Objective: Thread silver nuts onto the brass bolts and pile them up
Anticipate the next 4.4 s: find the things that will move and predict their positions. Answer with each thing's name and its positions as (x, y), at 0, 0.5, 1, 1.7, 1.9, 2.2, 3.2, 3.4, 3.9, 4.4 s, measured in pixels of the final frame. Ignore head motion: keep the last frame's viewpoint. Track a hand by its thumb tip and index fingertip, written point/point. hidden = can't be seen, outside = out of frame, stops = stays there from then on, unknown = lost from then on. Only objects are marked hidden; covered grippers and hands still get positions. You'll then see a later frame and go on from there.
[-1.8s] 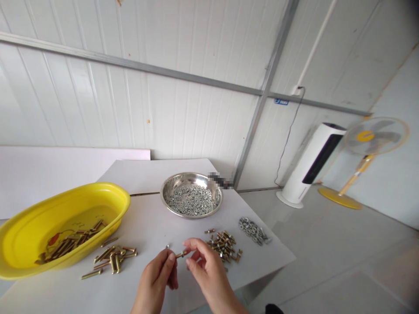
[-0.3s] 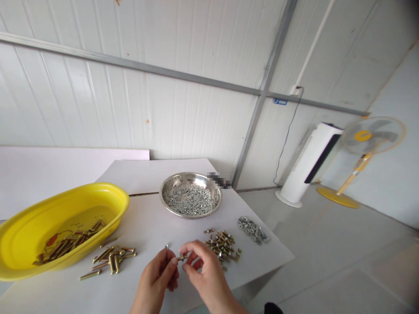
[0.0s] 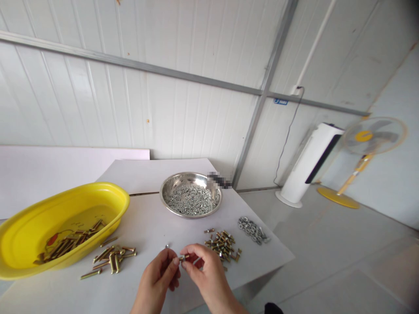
brass bolt: (183, 257) (180, 259) (181, 259) (181, 266) (187, 257) (205, 236) hidden hidden hidden hidden
left hand: (182, 257)/(179, 268) (180, 262)/(179, 264) (181, 262)/(180, 267) (183, 266)/(187, 270) (179, 261)/(177, 244) (176, 258)/(176, 255) (149, 252)/(149, 248) (155, 255)/(153, 254) (156, 227)/(158, 225) (172, 234)/(172, 221)
right hand: (186, 263)/(180, 254) (181, 263)/(179, 264) (185, 264)/(181, 251) (186, 255)/(188, 279) (190, 252)/(191, 266) (207, 236)/(207, 240) (209, 236)/(205, 236) (211, 236)/(205, 236) (196, 202)/(195, 197) (182, 204)/(184, 200)

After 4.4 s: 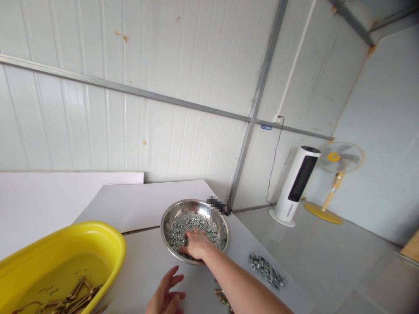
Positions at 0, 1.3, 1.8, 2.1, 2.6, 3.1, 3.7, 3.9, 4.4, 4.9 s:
handful of silver nuts: hidden hidden (185, 242) (187, 244) (190, 250) (180, 280) outside (171, 313) (175, 313) outside
left hand: (181, 292)/(176, 269) (183, 291)/(180, 260) (183, 289)/(178, 262) (180, 289)/(178, 263) (162, 282)/(162, 275) (158, 285)/(159, 282) (156, 293)/(160, 288) (157, 299)/(162, 295) outside (148, 313)/(152, 308)

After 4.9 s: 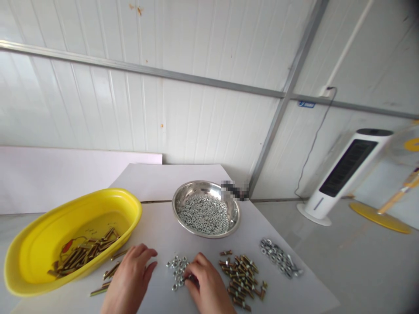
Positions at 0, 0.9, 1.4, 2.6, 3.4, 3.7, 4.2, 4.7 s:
brass bolt: hidden (135, 256) (186, 269) (196, 268) (201, 278) (194, 270) (194, 270) (193, 276)
silver nut: hidden (183, 276) (193, 268) (202, 267) (207, 279) (200, 271) (202, 269) (199, 273)
left hand: (157, 263)/(161, 260) (142, 260)/(141, 256) (180, 274)/(180, 269) (192, 270)/(191, 264) (196, 279)/(196, 273) (191, 272)/(191, 267) (193, 277)/(190, 267) (188, 267)/(186, 299)
right hand: (193, 282)/(184, 279) (188, 282)/(180, 277) (190, 275)/(191, 263) (207, 272)/(205, 258) (209, 263)/(209, 298) (204, 278)/(201, 260) (203, 274)/(199, 267) (200, 279)/(196, 272)

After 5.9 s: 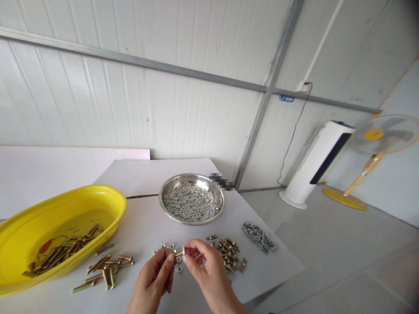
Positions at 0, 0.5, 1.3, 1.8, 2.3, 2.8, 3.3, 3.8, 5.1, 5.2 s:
brass bolt: (179, 254) (180, 257) (184, 265) (176, 256) (182, 259) (176, 254) (180, 257) (185, 263) (184, 260) (180, 256)
silver nut: (184, 251) (186, 255) (183, 254) (181, 254) (186, 256) (180, 252) (183, 256) (190, 262) (186, 260) (181, 256)
left hand: (175, 254)/(174, 271) (177, 255)/(176, 273) (183, 261)/(180, 279) (173, 253)/(172, 273) (183, 262)/(180, 275) (173, 253)/(172, 275) (177, 256)/(176, 275) (181, 259)/(179, 282) (181, 260)/(180, 278) (177, 257)/(177, 276)
right hand: (186, 255)/(184, 249) (188, 248)/(185, 263) (186, 250)/(190, 279) (189, 263)/(181, 248) (186, 250)/(186, 264) (188, 256)/(183, 244) (185, 256)/(182, 253) (192, 245)/(186, 279) (192, 246)/(185, 258) (185, 257)/(184, 243)

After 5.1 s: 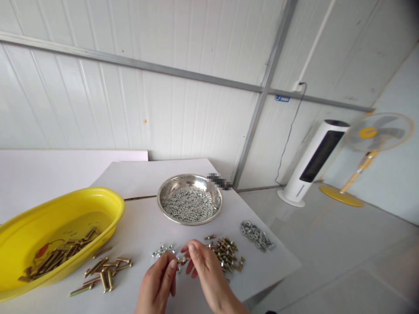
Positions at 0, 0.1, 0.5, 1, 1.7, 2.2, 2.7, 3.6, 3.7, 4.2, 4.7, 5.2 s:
left hand: (179, 261)/(178, 278) (175, 258)/(175, 276) (174, 258)/(175, 277) (179, 264)/(179, 281) (174, 259)/(176, 275) (178, 267)/(182, 265) (173, 259)/(174, 276) (177, 263)/(179, 268) (175, 260)/(177, 266) (176, 262)/(178, 266) (179, 265)/(181, 268) (176, 263)/(178, 261)
right hand: (189, 246)/(183, 259) (182, 258)/(182, 243) (186, 263)/(178, 257) (183, 253)/(186, 285) (182, 266)/(177, 258) (187, 248)/(184, 281) (186, 268)/(178, 259) (189, 247)/(181, 262) (182, 260)/(180, 252) (180, 266)/(178, 262) (191, 245)/(183, 279) (180, 265)/(176, 261)

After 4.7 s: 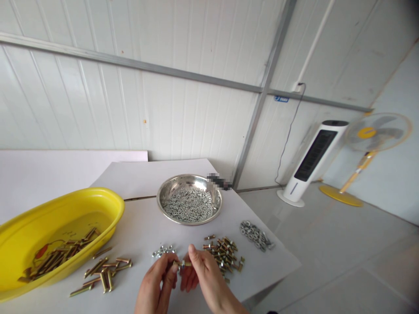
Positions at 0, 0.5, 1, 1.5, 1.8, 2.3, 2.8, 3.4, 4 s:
brass bolt: (183, 263) (180, 259) (178, 261) (222, 241) hidden hidden hidden hidden hidden
silver nut: (182, 263) (179, 259) (180, 262) (221, 240) hidden hidden hidden hidden hidden
brass bolt: hidden hidden hidden hidden hidden hidden (123, 266) (132, 261) (177, 301)
left hand: (178, 265)/(181, 268) (175, 263)/(178, 261) (175, 262)/(175, 250) (160, 251)/(159, 246) (154, 248)/(151, 243) (124, 250)/(124, 246) (125, 267)/(131, 267) (138, 260)/(138, 260) (168, 282)/(170, 278)
right hand: (190, 245)/(183, 279) (179, 265)/(176, 261) (183, 259)/(182, 268) (223, 242)/(221, 242) (222, 239)/(220, 242) (183, 269)/(180, 264) (180, 273)/(176, 270) (183, 275)/(177, 272) (183, 267)/(175, 259)

